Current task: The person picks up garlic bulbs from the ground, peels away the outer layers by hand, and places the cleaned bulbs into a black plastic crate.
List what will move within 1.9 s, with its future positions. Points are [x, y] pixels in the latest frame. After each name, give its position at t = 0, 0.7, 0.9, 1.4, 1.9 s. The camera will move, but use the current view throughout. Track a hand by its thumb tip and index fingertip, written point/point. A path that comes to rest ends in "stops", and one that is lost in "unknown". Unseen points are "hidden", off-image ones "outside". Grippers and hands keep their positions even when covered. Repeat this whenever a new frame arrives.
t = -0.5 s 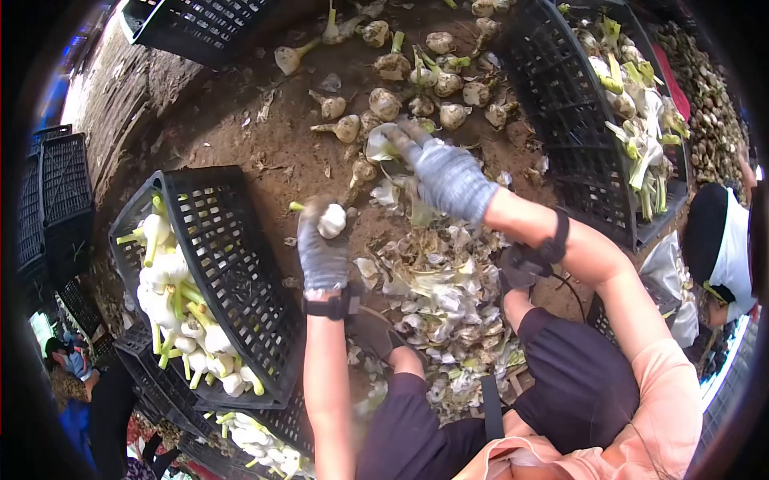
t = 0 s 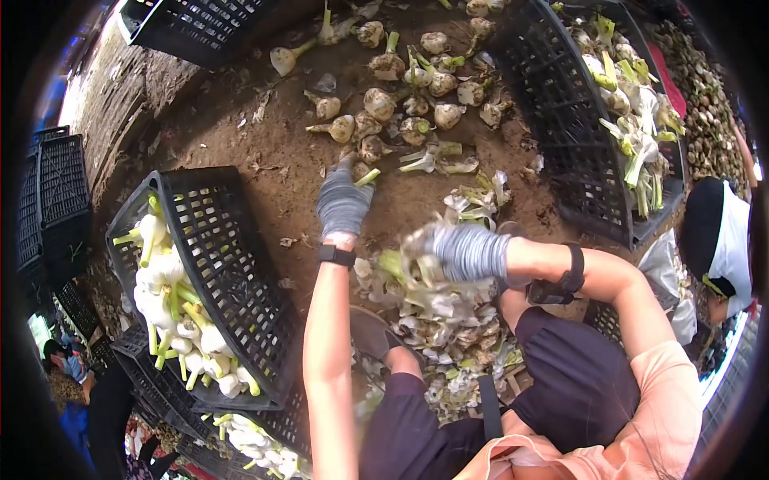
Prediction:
peeled white garlic bulb with green stem: [359, 184] [403, 266] [402, 266] [417, 273] [421, 286]
dirty garlic bulb with green stem: [361, 172] [417, 239] [415, 240] [421, 242] [431, 254]
bunch of loose garlic peels and stalks: [415, 262] [459, 325] stops
left hand: [373, 180]/[355, 155] [432, 255]/[392, 218] [430, 255]/[394, 222] [424, 251]/[398, 224] [400, 249]/[438, 248]
right hand: [431, 268]/[415, 249] [434, 222]/[424, 214] [433, 223]/[427, 215] [436, 227]/[430, 214] [456, 236]/[440, 220]

